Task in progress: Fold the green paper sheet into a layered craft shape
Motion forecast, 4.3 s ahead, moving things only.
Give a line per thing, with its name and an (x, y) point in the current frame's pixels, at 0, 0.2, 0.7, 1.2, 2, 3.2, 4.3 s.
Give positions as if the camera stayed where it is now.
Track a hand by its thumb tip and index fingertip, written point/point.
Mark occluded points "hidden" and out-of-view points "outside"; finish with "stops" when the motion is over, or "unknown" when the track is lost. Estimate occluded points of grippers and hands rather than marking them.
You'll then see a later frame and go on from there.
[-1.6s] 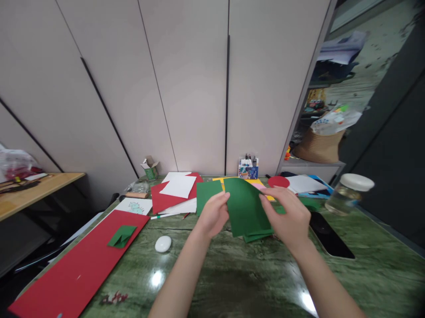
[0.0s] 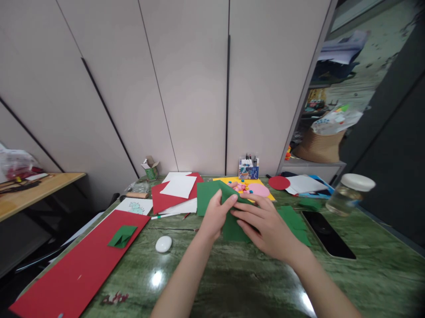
green paper sheet: (235, 216) (236, 217) (241, 218) (246, 210) (245, 214) (248, 218) (247, 220)
left hand: (237, 195)/(236, 183) (237, 196)/(237, 186) (245, 201)/(241, 208) (246, 208)/(241, 182) (243, 207)/(244, 197) (241, 209)/(247, 198) (240, 208)/(249, 198)
right hand: (243, 221)/(231, 215) (248, 216)/(238, 213) (249, 215)/(246, 208) (249, 204)/(249, 199) (260, 196)/(260, 194) (263, 197)/(266, 199) (263, 196)/(260, 196)

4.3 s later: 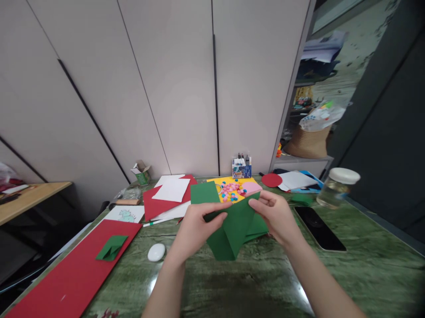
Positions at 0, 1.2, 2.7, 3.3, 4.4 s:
right hand: (247, 201)/(246, 199) (244, 204)/(243, 202) (249, 200)/(261, 213) (259, 194)/(258, 202) (258, 199)/(259, 208)

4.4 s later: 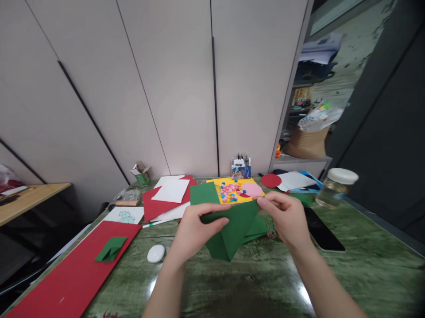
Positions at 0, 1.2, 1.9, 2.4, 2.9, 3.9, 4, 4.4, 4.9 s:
right hand: (257, 200)/(257, 209) (254, 198)/(255, 208) (249, 202)/(249, 205) (245, 203)/(252, 216) (250, 199)/(256, 210) (252, 194)/(260, 210) stops

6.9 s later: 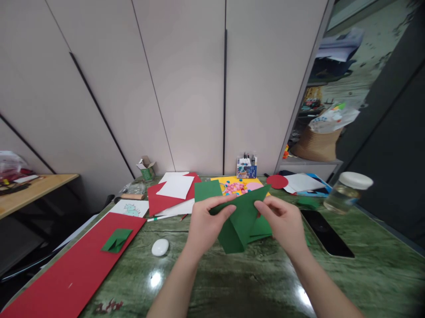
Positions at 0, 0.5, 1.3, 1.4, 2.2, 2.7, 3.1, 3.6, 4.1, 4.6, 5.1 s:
left hand: (234, 206)/(236, 196) (233, 203)/(235, 193) (240, 212)/(242, 197) (241, 212)/(242, 198) (240, 213)/(244, 203) (240, 210)/(239, 196) (238, 212)/(240, 202) (237, 208)/(237, 196) (238, 210)/(237, 200) stops
right hand: (255, 202)/(260, 217) (254, 202)/(260, 216) (269, 197)/(276, 211) (268, 197)/(275, 210) (272, 194)/(274, 201) (275, 191)/(277, 197) (275, 193)/(278, 204) (274, 192)/(277, 202) stops

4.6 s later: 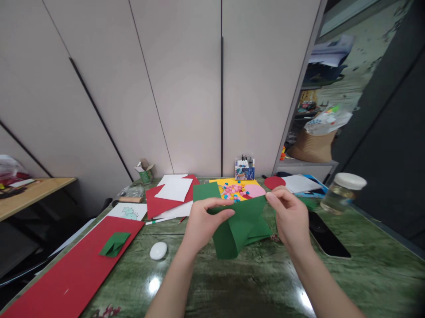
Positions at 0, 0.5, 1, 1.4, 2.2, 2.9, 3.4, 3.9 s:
green paper sheet: (237, 225) (237, 225) (236, 219) (234, 214) (236, 212) (237, 208) (235, 218) (233, 223)
left hand: (233, 211)/(234, 204) (233, 211)/(233, 203) (228, 206)/(229, 199) (227, 202)/(227, 194) (229, 205)/(227, 189) (230, 203)/(228, 189) (228, 214)/(237, 209) (229, 226)/(235, 194)
right hand: (267, 194)/(270, 204) (268, 195)/(270, 203) (249, 207)/(257, 218) (243, 205)/(253, 217) (246, 203)/(254, 216) (247, 204)/(256, 216) (244, 208)/(253, 220) (240, 215)/(251, 227)

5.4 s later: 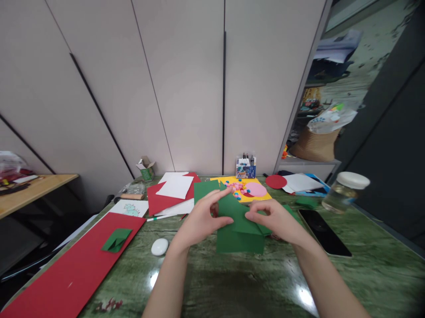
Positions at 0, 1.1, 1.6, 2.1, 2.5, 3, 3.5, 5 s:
green paper sheet: (238, 224) (237, 225) (238, 226) (239, 226) (238, 225) (238, 225) (239, 225) (243, 238)
left hand: (232, 220)/(234, 188) (228, 219)/(229, 186) (229, 218)/(228, 186) (229, 215)/(229, 185) (226, 213)/(226, 181) (227, 214)/(226, 181) (228, 214)/(225, 180) (238, 219)/(247, 203)
right hand: (245, 213)/(255, 225) (249, 217)/(255, 225) (251, 218)/(257, 226) (254, 220)/(260, 227) (253, 220)/(260, 228) (255, 222)/(263, 229) (257, 220)/(267, 229) (242, 209)/(248, 218)

